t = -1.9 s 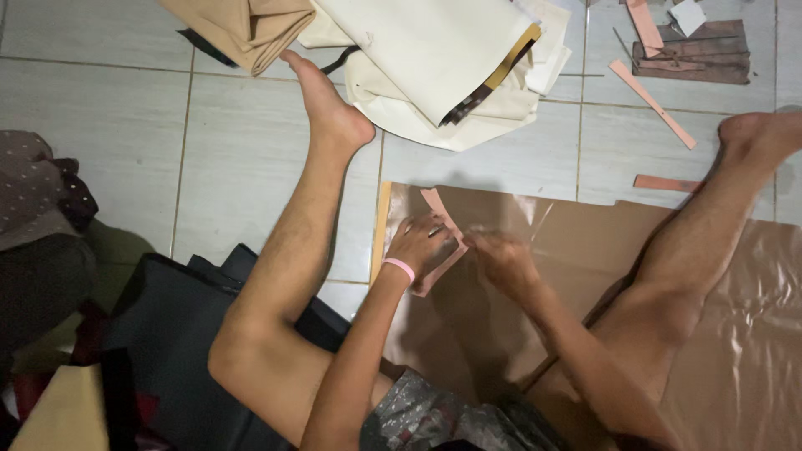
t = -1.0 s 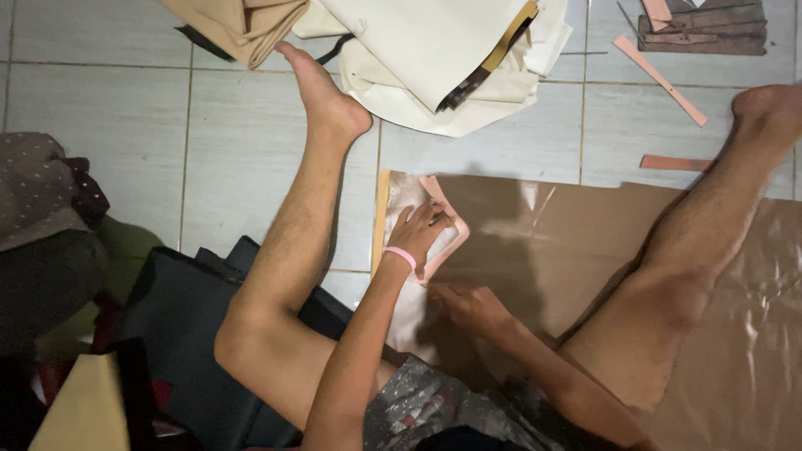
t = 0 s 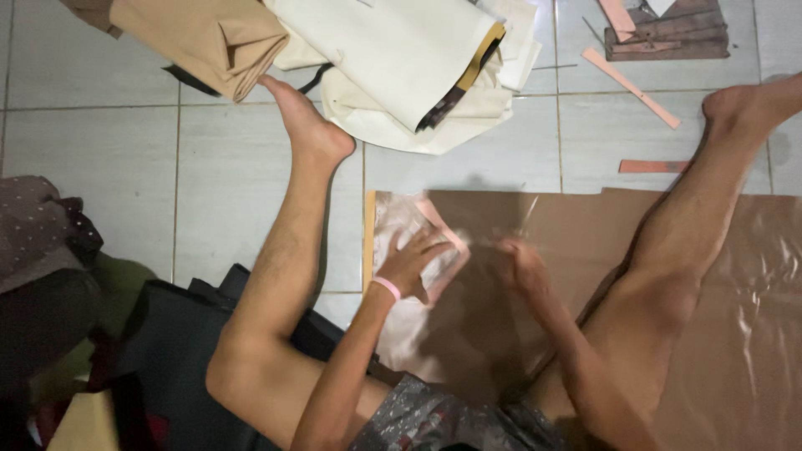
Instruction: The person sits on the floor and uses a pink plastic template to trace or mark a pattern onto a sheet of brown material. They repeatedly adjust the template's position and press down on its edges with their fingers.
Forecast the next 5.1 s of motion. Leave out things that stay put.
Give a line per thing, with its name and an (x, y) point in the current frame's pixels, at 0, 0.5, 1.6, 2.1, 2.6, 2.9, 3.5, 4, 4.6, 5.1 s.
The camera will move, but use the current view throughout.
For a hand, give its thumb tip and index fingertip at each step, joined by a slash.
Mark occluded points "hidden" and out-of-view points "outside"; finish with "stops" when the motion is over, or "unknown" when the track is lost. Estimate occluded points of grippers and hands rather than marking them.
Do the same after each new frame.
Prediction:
pink V-shaped template: (462, 249) (470, 239) (464, 239) (463, 238) (463, 238) (463, 239) (465, 236) (466, 227) (464, 234) (470, 232)
left hand: (424, 304)/(451, 246) (422, 263)/(420, 216) (428, 285)/(438, 216) (423, 293)/(437, 217) (422, 294)/(436, 217) (429, 291)/(442, 216) (457, 265)/(473, 234) (438, 273)/(467, 240) (433, 281)/(485, 241) (471, 249)/(479, 232)
right hand: (503, 248)/(501, 238) (447, 276)/(475, 230) (442, 277)/(467, 230) (441, 278)/(467, 231) (440, 279)/(467, 230) (441, 280)/(468, 231) (494, 225)/(497, 206) (475, 249)/(459, 220) (452, 206)/(445, 206) (459, 185)/(453, 179)

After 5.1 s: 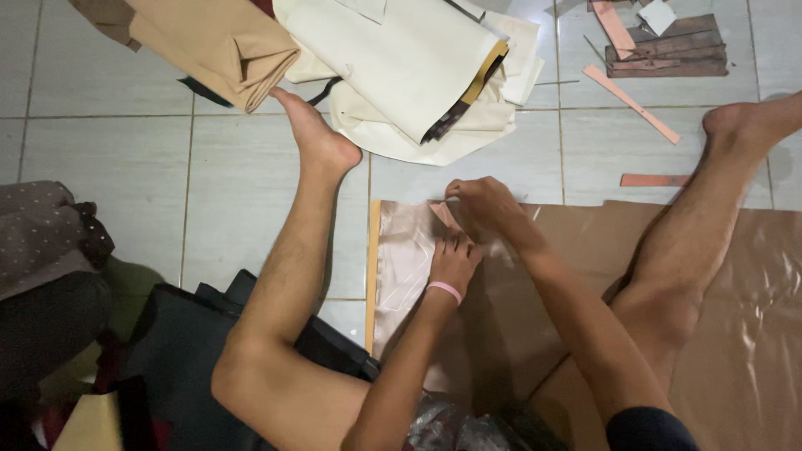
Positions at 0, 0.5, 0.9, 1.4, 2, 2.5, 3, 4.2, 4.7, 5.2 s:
pink V-shaped template: (466, 246) (471, 250) (474, 246) (472, 248) (479, 251) (487, 253) (484, 250) (479, 251) (473, 241) (482, 242)
left hand: (467, 263)/(475, 246) (439, 301)/(463, 245) (442, 280)/(466, 238) (436, 301)/(460, 244) (441, 299)/(470, 242) (441, 293)/(446, 222) (447, 301)/(456, 225) (444, 266)/(455, 221) (469, 283)/(494, 247) (451, 293)/(485, 247)
right hand: (455, 200)/(449, 194) (482, 249)/(471, 237) (466, 311)/(454, 299) (458, 319)/(443, 313) (494, 295)/(487, 282) (460, 296)/(494, 250) (458, 294)/(492, 248) (457, 296)/(487, 249) (466, 257)/(456, 246) (473, 267)/(462, 258)

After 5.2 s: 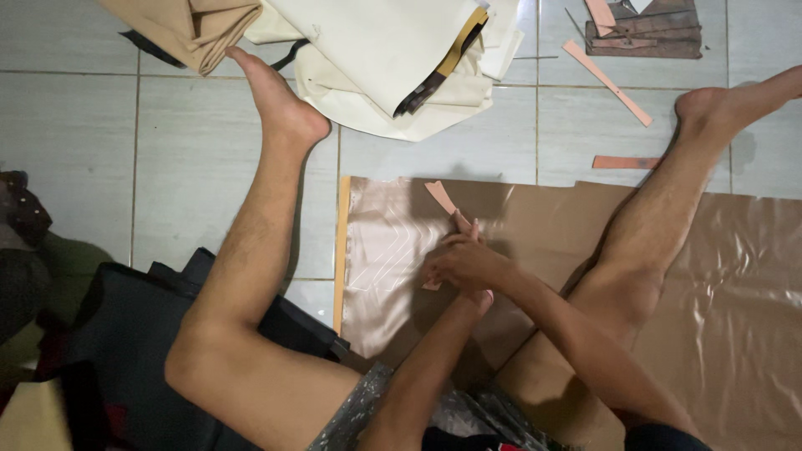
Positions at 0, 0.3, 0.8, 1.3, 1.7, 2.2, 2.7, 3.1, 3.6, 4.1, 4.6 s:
pink V-shaped template: (467, 232) (467, 234) (470, 238) (476, 243) (475, 243) (478, 241) (493, 246) (486, 241) (483, 236) (484, 237) (475, 233)
thin marking pen: hidden hidden hidden hidden hidden (438, 296) (527, 265) hidden hidden hidden hidden
left hand: (434, 283)/(470, 237) (430, 280)/(474, 230) (473, 253)/(485, 226) (458, 255)/(461, 224) (440, 291)/(455, 229) (439, 290)/(456, 228) (451, 297)/(477, 238) (450, 272)/(446, 211) (448, 285)/(455, 211) (449, 286)/(457, 212) (485, 274)/(492, 220)
right hand: (458, 257)/(446, 248) (480, 241)/(461, 227) (454, 188)/(440, 184) (471, 201)/(459, 185) (491, 285)/(480, 259) (459, 314)/(443, 296) (519, 261)/(514, 262) (462, 284)/(493, 237) (455, 283)/(489, 238) (455, 283)/(490, 238) (498, 241)/(514, 229)

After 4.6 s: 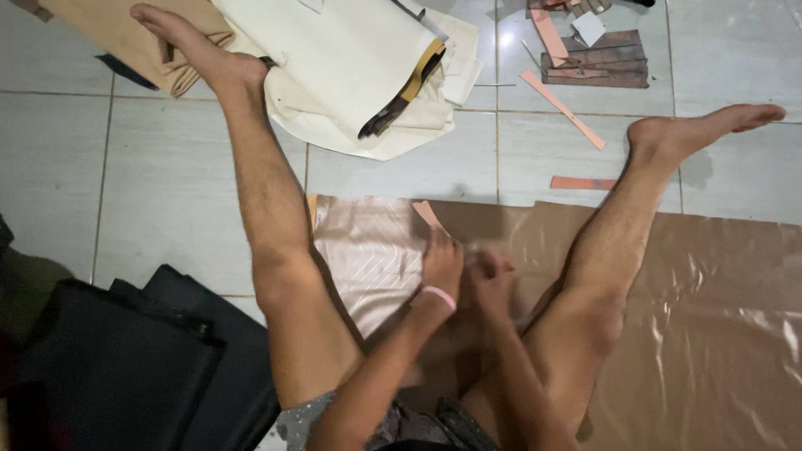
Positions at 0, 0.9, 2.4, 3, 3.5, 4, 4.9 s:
pink V-shaped template: (455, 249) (455, 237) (474, 253) (470, 253) (471, 250) (484, 253) (487, 252)
left hand: (463, 290)/(471, 237) (180, 11)/outside (439, 298)/(463, 243) (435, 300)/(461, 241) (435, 296)/(460, 237) (443, 296)/(473, 232) (447, 293)/(460, 221)
right hand: (476, 258)/(492, 247) (450, 254)/(439, 232) (481, 235)/(473, 211) (486, 267)/(477, 250) (438, 333)/(428, 313) (509, 260)/(502, 259) (459, 297)/(495, 249)

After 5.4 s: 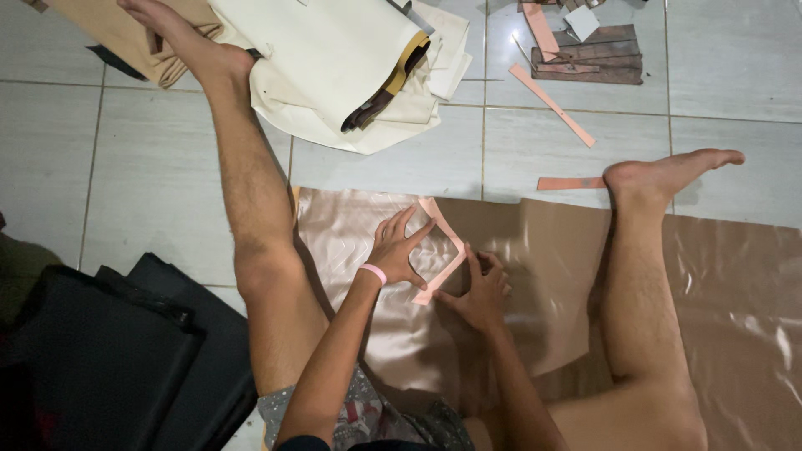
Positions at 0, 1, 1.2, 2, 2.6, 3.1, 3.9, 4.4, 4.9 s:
pink V-shaped template: (461, 251) (460, 247) (454, 246) (450, 235) (446, 235) (452, 239) (464, 251) (470, 247) (469, 246)
thin marking pen: hidden hidden (507, 235) hidden hidden hidden hidden (425, 305) hidden
left hand: (424, 292)/(434, 220) (438, 257)/(450, 220) (452, 268)/(454, 238) outside outside (448, 242)/(458, 212) (429, 294)/(451, 237) (431, 288)/(451, 233) (433, 290)/(459, 231)
right hand: (434, 297)/(470, 247) (442, 292)/(469, 248) (491, 243)/(500, 230) (423, 277)/(418, 277) (432, 200)/(426, 200) (442, 203)/(435, 194) (471, 242)/(456, 221) (439, 320)/(424, 308) (486, 285)/(480, 275)

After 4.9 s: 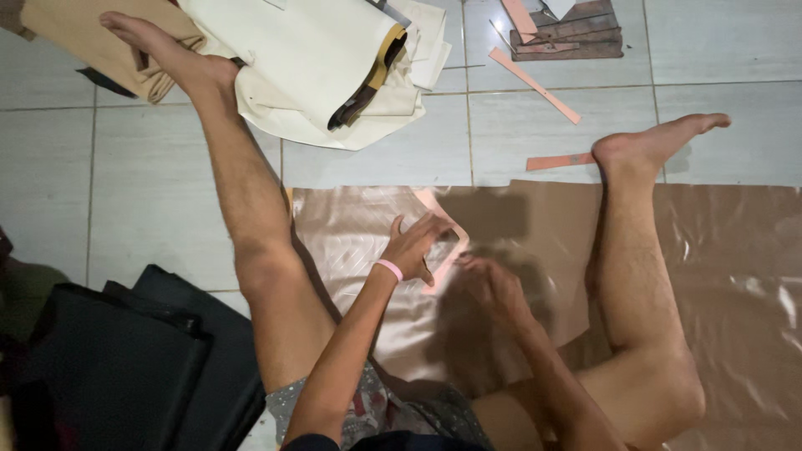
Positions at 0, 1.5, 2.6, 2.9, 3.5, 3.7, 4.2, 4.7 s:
left hand: (432, 286)/(451, 224) (427, 288)/(440, 212) (428, 289)/(438, 210) (430, 288)/(439, 209) (430, 289)/(441, 209) (430, 287)/(438, 212) (486, 253)/(482, 220) (107, 36)/(88, 24)
right hand: (484, 275)/(476, 266) (447, 279)/(474, 233) (446, 277)/(473, 232) (447, 277)/(475, 231) (448, 277)/(475, 232) (448, 277)/(476, 232) (515, 228)/(513, 229) (427, 274)/(423, 273)

